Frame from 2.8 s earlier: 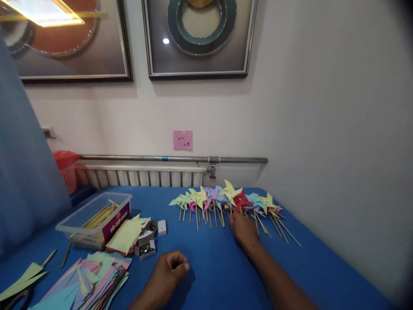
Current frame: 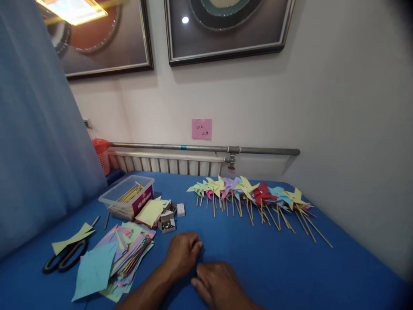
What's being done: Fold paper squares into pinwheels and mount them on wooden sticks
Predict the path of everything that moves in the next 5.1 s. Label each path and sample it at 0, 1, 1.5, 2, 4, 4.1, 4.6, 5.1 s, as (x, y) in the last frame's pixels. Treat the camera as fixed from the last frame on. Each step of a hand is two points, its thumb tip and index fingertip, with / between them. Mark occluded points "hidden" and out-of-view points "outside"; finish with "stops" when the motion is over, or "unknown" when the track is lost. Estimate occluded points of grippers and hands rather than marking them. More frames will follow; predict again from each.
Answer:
light blue paper square: (95, 270) (95, 270) (104, 259) (109, 254) (216, 232) (219, 232) (220, 229) (217, 236)
left hand: (197, 242)/(198, 251) (174, 246)/(179, 251) unknown
right hand: (195, 281)/(201, 286) (196, 277)/(203, 288) (193, 278)/(202, 290) (194, 278)/(205, 289) (217, 231)/(213, 234) (218, 231)/(215, 234) (220, 230)/(217, 228) (218, 231)/(214, 232)

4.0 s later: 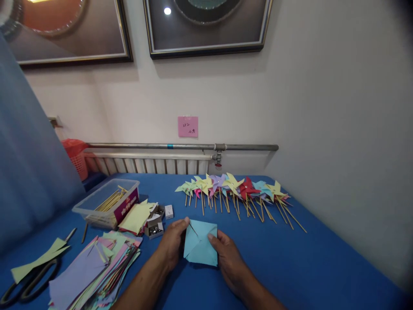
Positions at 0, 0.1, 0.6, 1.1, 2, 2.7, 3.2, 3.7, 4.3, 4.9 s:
left hand: (193, 217)/(189, 229) (195, 219)/(189, 230) (200, 230)/(194, 235) (200, 230)/(194, 234) (201, 227)/(194, 231) (202, 229)/(194, 231) (201, 226)/(193, 230) (198, 226)/(191, 232) (201, 227)/(193, 232) (203, 230)/(194, 231)
right hand: (205, 231)/(202, 233) (206, 230)/(204, 233) (208, 229)/(205, 227) (207, 230)/(203, 230) (205, 233)/(198, 235) (206, 232)/(200, 233) (201, 240)/(197, 238) (210, 227)/(210, 237) (207, 230)/(204, 234) (207, 231)/(203, 233)

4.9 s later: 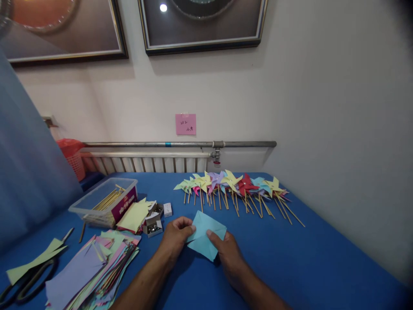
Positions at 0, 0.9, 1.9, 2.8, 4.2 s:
left hand: (201, 227)/(193, 228) (203, 228)/(195, 229) (200, 225)/(196, 226) (195, 225)/(198, 226) (196, 233)/(200, 236)

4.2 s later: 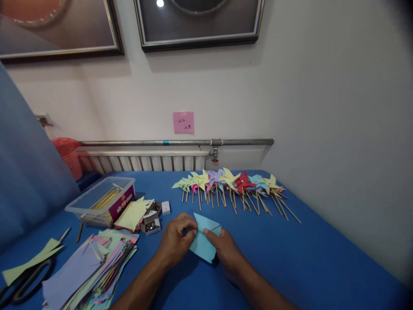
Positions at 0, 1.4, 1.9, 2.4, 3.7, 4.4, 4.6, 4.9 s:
light blue paper square: (204, 237) (202, 236) (201, 239) (200, 240) (199, 242) (198, 250) stops
left hand: (194, 230)/(198, 233) (196, 227)/(192, 231) (200, 233)/(192, 235) (201, 233)/(193, 235) (199, 233)/(195, 230) (190, 246)/(195, 237) (192, 249)/(195, 238) (194, 247)/(195, 236)

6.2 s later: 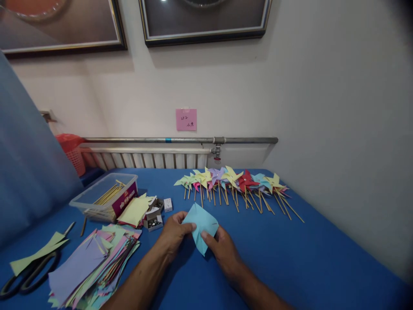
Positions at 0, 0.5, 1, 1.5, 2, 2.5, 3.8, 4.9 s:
light blue paper square: (201, 228) (202, 228) (205, 230) (205, 231) (207, 232) (209, 232) (210, 232) (202, 236)
left hand: (197, 225)/(193, 221) (201, 226)/(195, 222) (207, 229)/(198, 227) (202, 219)/(194, 223) (197, 222)/(200, 226) (198, 229)/(205, 234) (199, 229)/(205, 233) (202, 234)/(198, 227)
right hand: (201, 228)/(196, 223) (203, 224)/(200, 223) (204, 225)/(203, 224) (203, 228)/(202, 229) (204, 228)/(202, 229) (203, 227)/(203, 231) (205, 223)/(204, 231) (201, 234)/(198, 233)

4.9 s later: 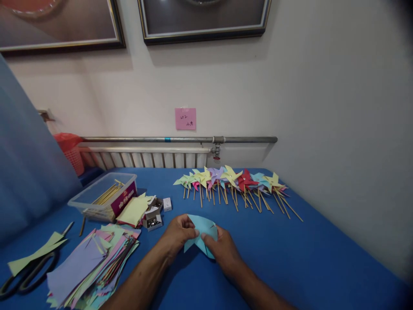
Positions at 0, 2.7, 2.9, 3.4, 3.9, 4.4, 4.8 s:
left hand: (201, 233)/(198, 226) (201, 229)/(199, 223) (203, 228)/(199, 222) (196, 220)/(196, 225) (197, 225)/(199, 232) (194, 218)/(192, 222) (198, 223)/(201, 229)

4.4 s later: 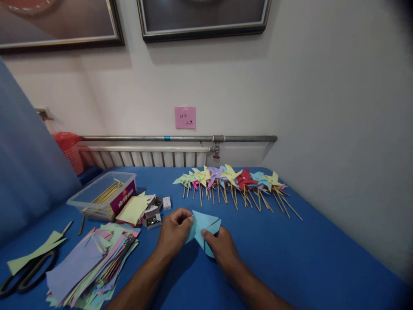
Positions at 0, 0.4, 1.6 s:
left hand: (194, 217)/(192, 221) (198, 222)/(201, 228) (197, 227)/(204, 233)
right hand: (200, 228)/(199, 232) (200, 227)/(199, 229) (204, 221)/(203, 232)

